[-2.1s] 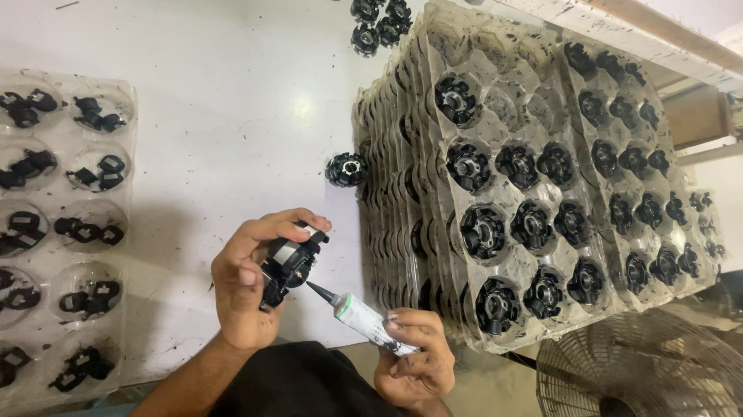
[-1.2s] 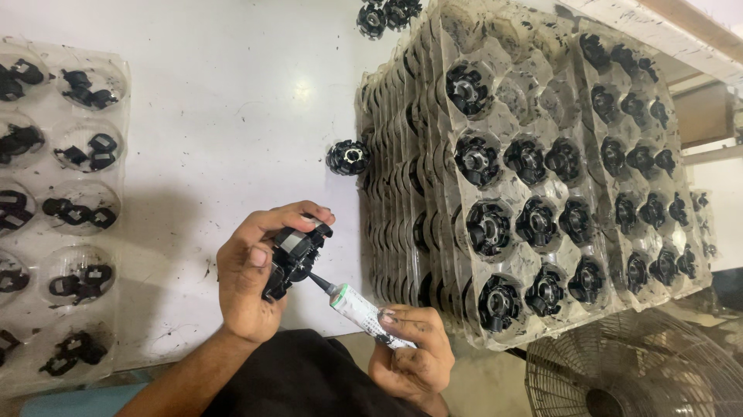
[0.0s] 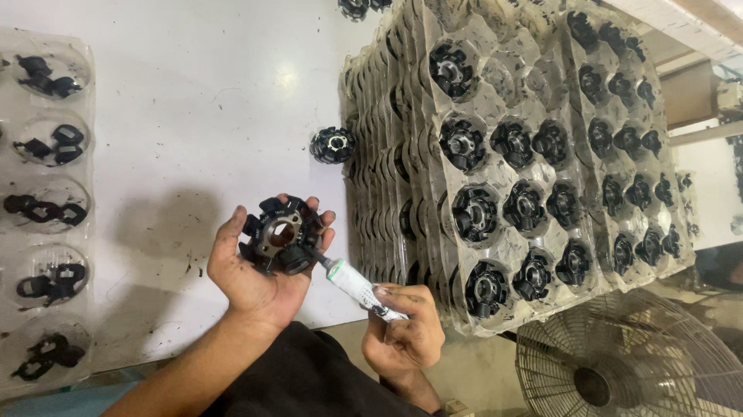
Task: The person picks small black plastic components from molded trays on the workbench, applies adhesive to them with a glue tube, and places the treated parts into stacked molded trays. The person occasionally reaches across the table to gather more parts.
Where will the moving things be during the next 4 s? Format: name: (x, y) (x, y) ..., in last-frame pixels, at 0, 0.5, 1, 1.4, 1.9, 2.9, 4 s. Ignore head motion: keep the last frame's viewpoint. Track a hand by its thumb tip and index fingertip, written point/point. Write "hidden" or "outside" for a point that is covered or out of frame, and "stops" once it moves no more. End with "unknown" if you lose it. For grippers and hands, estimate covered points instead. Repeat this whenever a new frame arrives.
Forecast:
white glue tube with dark nozzle: (355, 286) (445, 346) (436, 329) (416, 331) (389, 280) (362, 314) (376, 303)
black ring-shaped stator: (282, 235) hidden hidden hidden (453, 10) (453, 10) hidden
black ring-shaped stator: (332, 145) (332, 145) (332, 145) (337, 143) (270, 180) (310, 256) (309, 245)
right hand: (378, 301)/(401, 335) (455, 362)/(462, 389) (446, 342)/(456, 369) (429, 340)/(438, 363) (399, 302)/(422, 324) (383, 341)/(403, 367) (391, 320)/(412, 351)

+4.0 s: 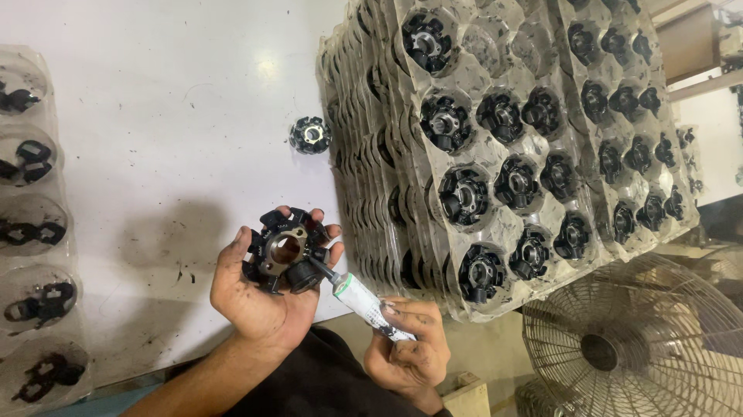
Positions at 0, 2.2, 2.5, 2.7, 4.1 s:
white glue tube with dark nozzle: (363, 302) (458, 319) (441, 342) (421, 318) (358, 317)
black ring-shaped stator: (287, 249) (486, 47) stops
black ring-shaped stator: (310, 134) (310, 134) (310, 134) (309, 140) (296, 259)
left hand: (239, 232)/(285, 213) (333, 38)/(327, 18) (305, 158)/(312, 132) (317, 143)/(311, 136) (265, 273)/(307, 238)
right hand: (381, 318)/(404, 350) (463, 329)/(477, 345) (441, 351)/(469, 349) (428, 332)/(446, 357) (380, 343)/(400, 368)

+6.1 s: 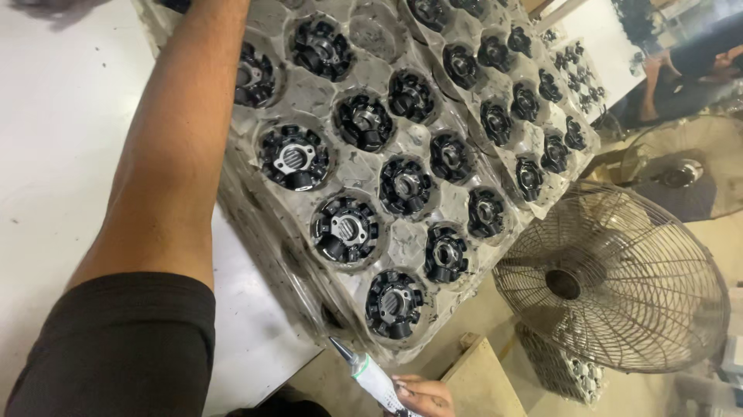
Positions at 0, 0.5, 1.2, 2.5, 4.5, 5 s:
white glue tube with dark nozzle: (376, 382) (350, 393) (290, 376) outside (428, 403) (396, 416)
black ring-shaped stator: (166, 226) (166, 226) (171, 254) outside (383, 52) hidden
right hand: (393, 396)/(407, 385) (372, 408)/(380, 398) (307, 393)/(336, 404) outside outside outside

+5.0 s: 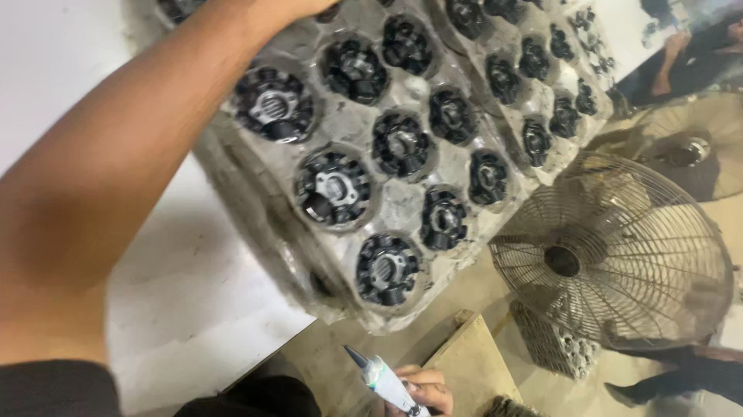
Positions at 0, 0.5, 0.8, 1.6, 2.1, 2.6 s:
white glue tube with dark nozzle: (389, 386) outside outside outside outside outside
right hand: (392, 392)/(414, 393) outside outside outside outside outside

